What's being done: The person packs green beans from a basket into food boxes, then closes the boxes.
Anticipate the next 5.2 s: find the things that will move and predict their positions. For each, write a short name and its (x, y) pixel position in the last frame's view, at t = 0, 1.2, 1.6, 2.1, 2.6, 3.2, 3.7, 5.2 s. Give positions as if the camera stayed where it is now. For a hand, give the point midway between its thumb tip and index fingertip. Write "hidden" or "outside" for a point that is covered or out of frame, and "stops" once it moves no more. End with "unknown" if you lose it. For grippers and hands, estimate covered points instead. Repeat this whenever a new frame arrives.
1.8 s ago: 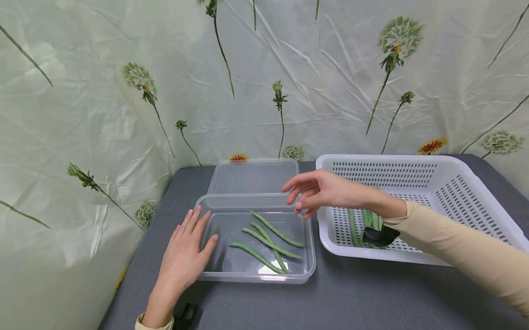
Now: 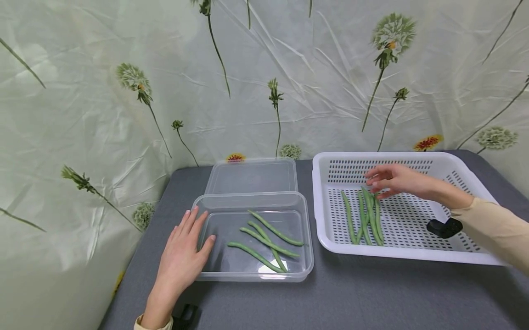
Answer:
green bean: (372, 216) (372, 212) (370, 209) (378, 210) (367, 204) (347, 189) (316, 195) (279, 242)
right hand: (368, 183) (364, 193) (359, 191) (356, 188) (348, 177) (329, 165) (297, 169) (267, 221)

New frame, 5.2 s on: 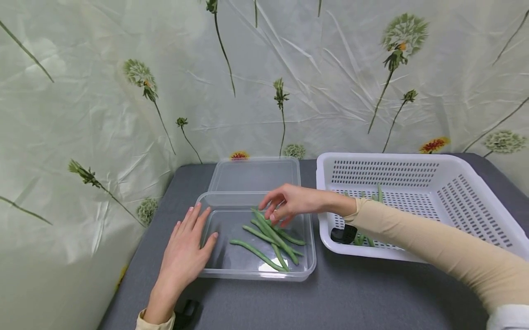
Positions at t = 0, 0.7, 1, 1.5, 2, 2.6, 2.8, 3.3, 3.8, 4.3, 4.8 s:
green bean: (275, 237) (267, 254) stops
green bean: (381, 216) (381, 216) (381, 216) (381, 216) (381, 216) (381, 216) (381, 216) (382, 217) (383, 216) (384, 213) (379, 196)
right hand: (264, 216) (280, 199) (302, 190) (340, 183) (366, 182) (382, 188) (382, 190) (376, 194) (374, 193) (374, 191) (369, 173)

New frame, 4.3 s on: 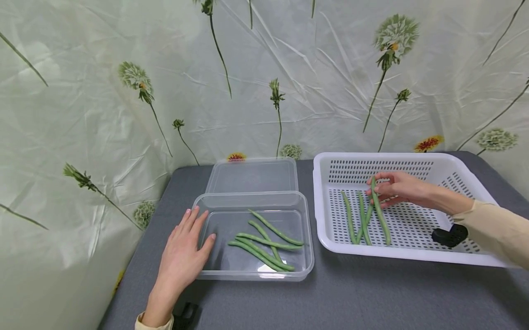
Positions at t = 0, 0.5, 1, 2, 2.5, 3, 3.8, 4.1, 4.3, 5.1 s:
green bean: (379, 212) (374, 194) (359, 186) (290, 201) (284, 215) (268, 231) stops
right hand: (369, 189) (364, 172) (346, 160) (273, 179) (264, 196) (270, 196) (315, 181) (335, 185) (343, 186) (371, 192)

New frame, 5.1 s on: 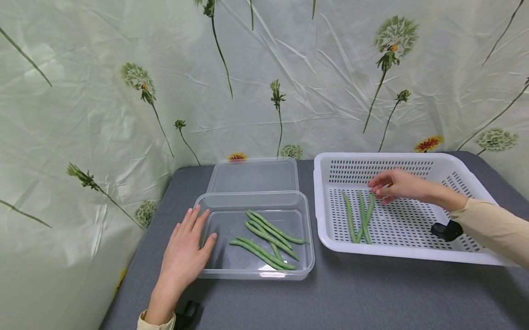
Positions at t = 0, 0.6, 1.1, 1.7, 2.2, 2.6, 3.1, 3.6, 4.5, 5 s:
green bean: (368, 217) (366, 217) (365, 217) (362, 213) (364, 205) (363, 198) (353, 187) (332, 191) (284, 214) (279, 244)
right hand: (371, 192) (365, 197) (361, 199) (359, 192) (353, 180) (352, 177) (343, 166) (323, 168) (270, 201) (280, 199)

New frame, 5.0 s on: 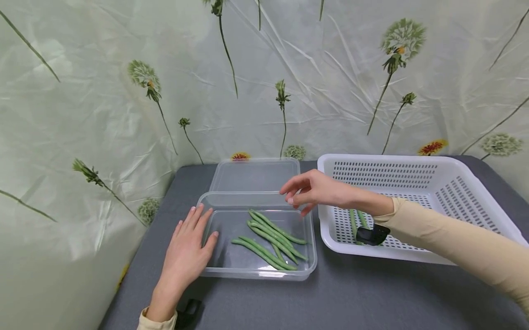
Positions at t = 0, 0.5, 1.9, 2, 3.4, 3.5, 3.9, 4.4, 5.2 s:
green bean: (363, 219) (363, 219) (363, 219) (361, 218) (367, 201) (366, 200) (364, 197) (351, 190) (310, 199)
right hand: (284, 200) (325, 187) (355, 205) (354, 205) (357, 195) (357, 194) (355, 188) (343, 180) (301, 193)

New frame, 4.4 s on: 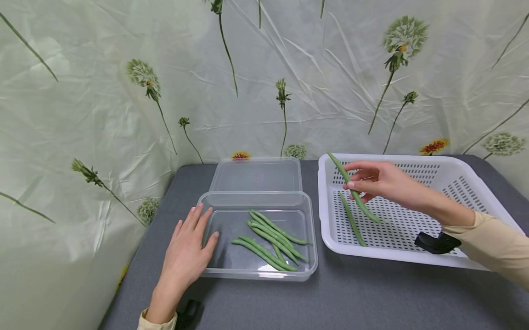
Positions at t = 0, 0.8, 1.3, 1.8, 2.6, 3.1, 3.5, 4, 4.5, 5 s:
green bean: (352, 190) (311, 199) (287, 210) (274, 229) stops
green bean: (351, 219) (351, 219) (351, 219) (351, 219) (351, 219) (351, 219) (351, 219) (349, 219) (359, 218) (363, 203)
right hand: (344, 180) (302, 193) (277, 206) (275, 207) (323, 192) (348, 208) (349, 210) (341, 213) (345, 209) (351, 195)

